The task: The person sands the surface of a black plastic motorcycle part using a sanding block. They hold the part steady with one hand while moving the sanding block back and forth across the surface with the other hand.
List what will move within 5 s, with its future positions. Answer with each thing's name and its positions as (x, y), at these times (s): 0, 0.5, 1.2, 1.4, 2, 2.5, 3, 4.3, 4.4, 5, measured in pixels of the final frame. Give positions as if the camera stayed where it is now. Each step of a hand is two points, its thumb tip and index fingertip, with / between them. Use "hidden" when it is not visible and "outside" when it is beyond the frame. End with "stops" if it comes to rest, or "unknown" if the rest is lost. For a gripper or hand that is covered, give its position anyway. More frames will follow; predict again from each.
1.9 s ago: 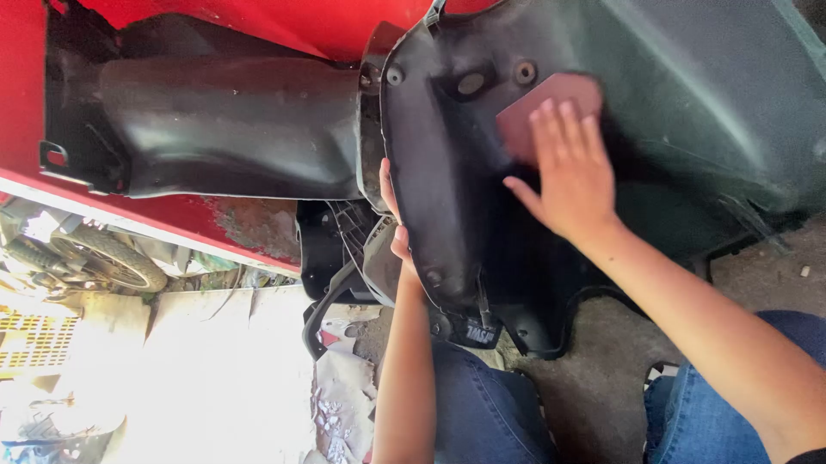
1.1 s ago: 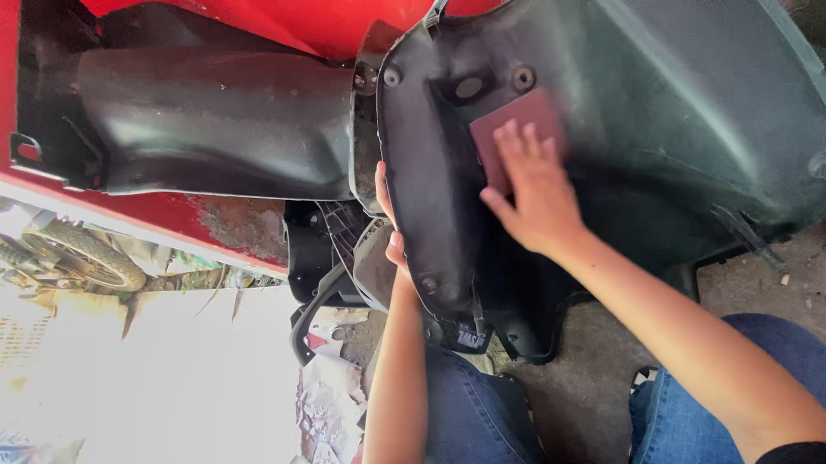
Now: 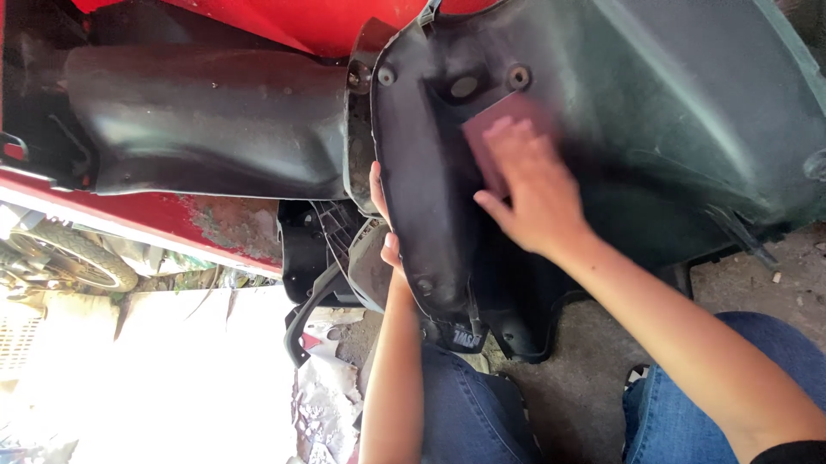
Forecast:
reddish-brown sandpaper: (510, 142) (510, 143) (525, 143) (557, 115) (504, 182) (521, 162) (574, 135) (557, 164) (561, 161) (612, 97)
black plastic motorcycle leg shield panel: (561, 165) (562, 166) (563, 162) (560, 162) (559, 168) (562, 180) (578, 174) (559, 182) (557, 181) (537, 184)
left hand: (387, 238)/(377, 161) (388, 237)/(377, 161) (392, 231)/(381, 161) (391, 232)/(381, 163) (391, 237)/(377, 161) (387, 244)/(374, 167) (391, 238)/(385, 163) (401, 245)/(384, 167) (397, 246)/(387, 168) (404, 245)/(395, 168)
right hand: (477, 196)/(494, 130) (486, 191)/(503, 126) (484, 208)/(514, 137) (518, 176)/(550, 105) (491, 250)/(497, 173) (507, 212)/(523, 143) (534, 192)/(579, 113) (531, 199)/(522, 165) (534, 194)/(526, 157) (602, 129)/(584, 81)

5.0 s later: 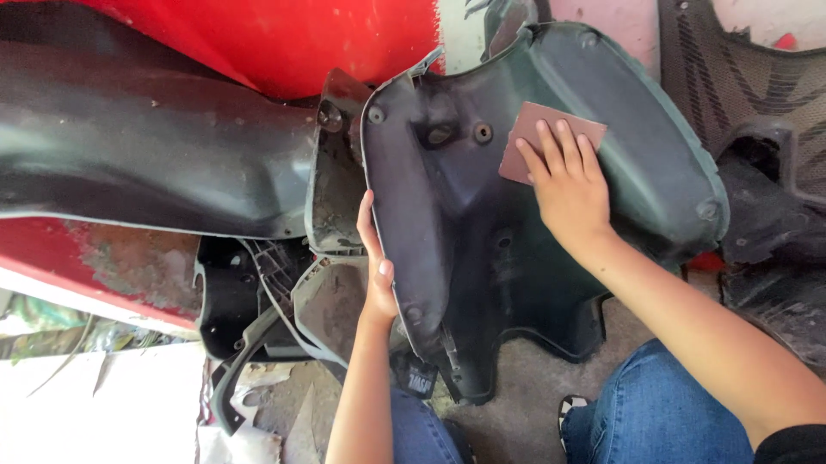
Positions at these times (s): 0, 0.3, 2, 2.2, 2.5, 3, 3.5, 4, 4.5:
reddish-brown sandpaper: (552, 147) (567, 126) (534, 96) (535, 117) (528, 102) (534, 98) (566, 116) (538, 146) (582, 124)
right hand: (544, 172)/(531, 132) (552, 153)/(535, 119) (526, 133)/(513, 85) (531, 146)/(523, 104) (567, 95)/(547, 60) (528, 134)/(515, 87) (551, 153)/(539, 109) (544, 177)/(526, 138) (570, 165)/(555, 116)

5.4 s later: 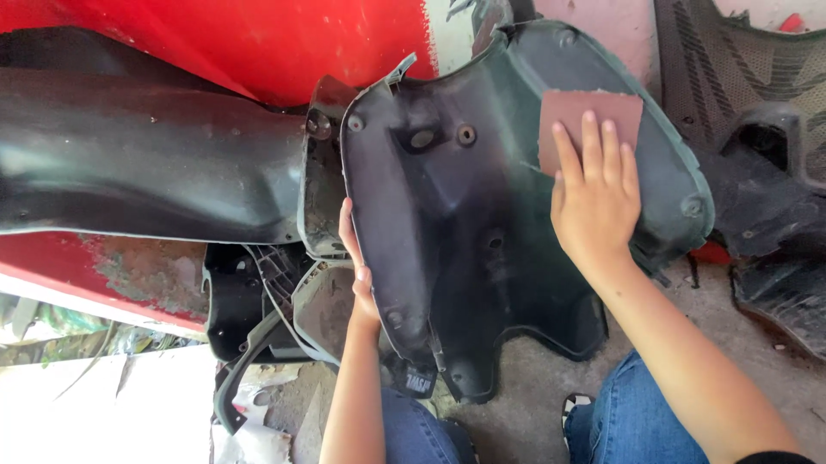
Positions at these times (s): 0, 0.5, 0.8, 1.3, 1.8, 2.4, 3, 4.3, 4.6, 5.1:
reddish-brown sandpaper: (589, 133) (552, 100) (576, 125) (592, 128) (579, 111) (583, 127) (592, 127) (557, 114) (537, 84) (525, 133)
right hand: (559, 176)/(563, 126) (527, 131)/(528, 101) (559, 146)/(572, 107) (577, 159)/(570, 108) (560, 130)/(551, 87) (570, 152)/(553, 109) (584, 155)/(582, 113) (539, 149)/(534, 102) (517, 121)/(518, 70) (518, 163)/(520, 117)

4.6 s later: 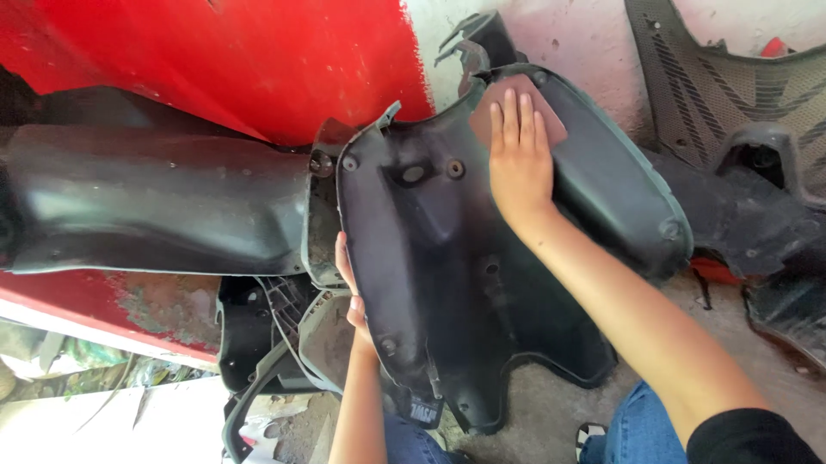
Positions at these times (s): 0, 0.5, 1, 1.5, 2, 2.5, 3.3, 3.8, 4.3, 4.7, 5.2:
reddish-brown sandpaper: (516, 119) (510, 162) (564, 179) (605, 195) (596, 205) (592, 209) (557, 215) (538, 199) (552, 183) (531, 172) (555, 199)
left hand: (354, 301)/(342, 236) (357, 302)/(345, 239) (360, 299)/(347, 236) (367, 297)/(341, 243) (361, 287)/(355, 247) (351, 294)/(385, 285) (396, 328)/(377, 287) stops
right hand: (501, 151)/(498, 107) (506, 189)/(503, 148) (557, 203)/(554, 164) (588, 229)/(597, 183) (591, 234)/(590, 195) (587, 234)/(577, 199) (569, 235)/(561, 196) (547, 226)/(538, 188) (556, 209)/(545, 176) (538, 183)/(523, 160) (555, 214)/(546, 184)

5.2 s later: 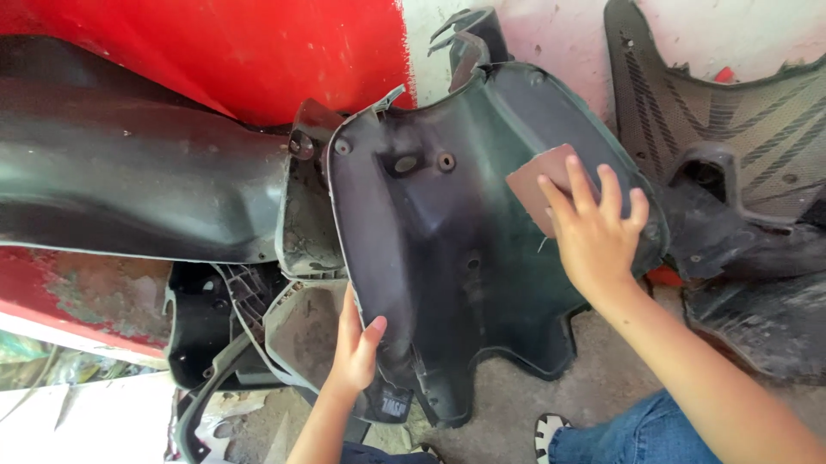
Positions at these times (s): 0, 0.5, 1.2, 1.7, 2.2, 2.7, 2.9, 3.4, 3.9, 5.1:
reddish-brown sandpaper: (551, 191) (547, 175) (585, 192) (579, 186) (588, 201) (596, 194) (600, 192) (552, 174) (604, 196) (600, 167)
black plastic motorcycle leg shield panel: (475, 233) (481, 234) (480, 221) (478, 222) (479, 223) (476, 222) (476, 218) (473, 218) (478, 219) (481, 216)
left hand: (382, 319)/(363, 267) (379, 319)/(354, 269) (370, 319)/(358, 275) (367, 321)/(361, 280) (369, 324)/(350, 274) (361, 329)/(349, 279) (357, 330)/(352, 284) (348, 328)/(358, 290) (361, 328)/(357, 286) (372, 323)/(358, 275)
right hand: (549, 205)/(544, 174) (548, 196)/(543, 161) (583, 219)/(579, 186) (585, 215)/(577, 180) (596, 234)/(586, 199) (600, 228)/(590, 190) (610, 229)/(604, 195) (575, 208)/(560, 170) (620, 237)/(604, 198) (582, 201)/(596, 164)

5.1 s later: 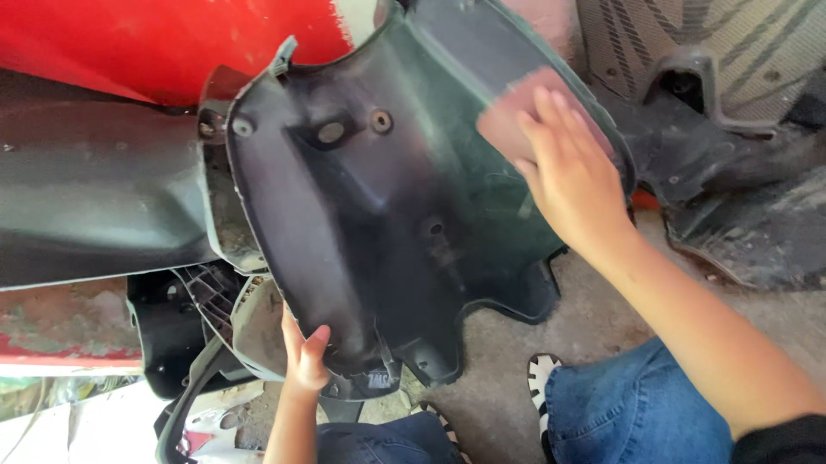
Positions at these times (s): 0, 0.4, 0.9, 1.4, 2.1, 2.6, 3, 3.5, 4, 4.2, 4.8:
reddish-brown sandpaper: (539, 125) (545, 131) (523, 115) (473, 155) (451, 157) (484, 175) (544, 168) (547, 166) (518, 186) (501, 189) (503, 155)
right hand: (526, 167)/(534, 123) (530, 176)/(537, 129) (510, 162)/(521, 113) (490, 175)/(483, 129) (451, 196)/(456, 138) (492, 215)/(489, 166) (526, 219)/(546, 163) (551, 206)/(551, 173) (509, 230)/(520, 183) (487, 232)/(498, 185) (477, 203)/(500, 152)

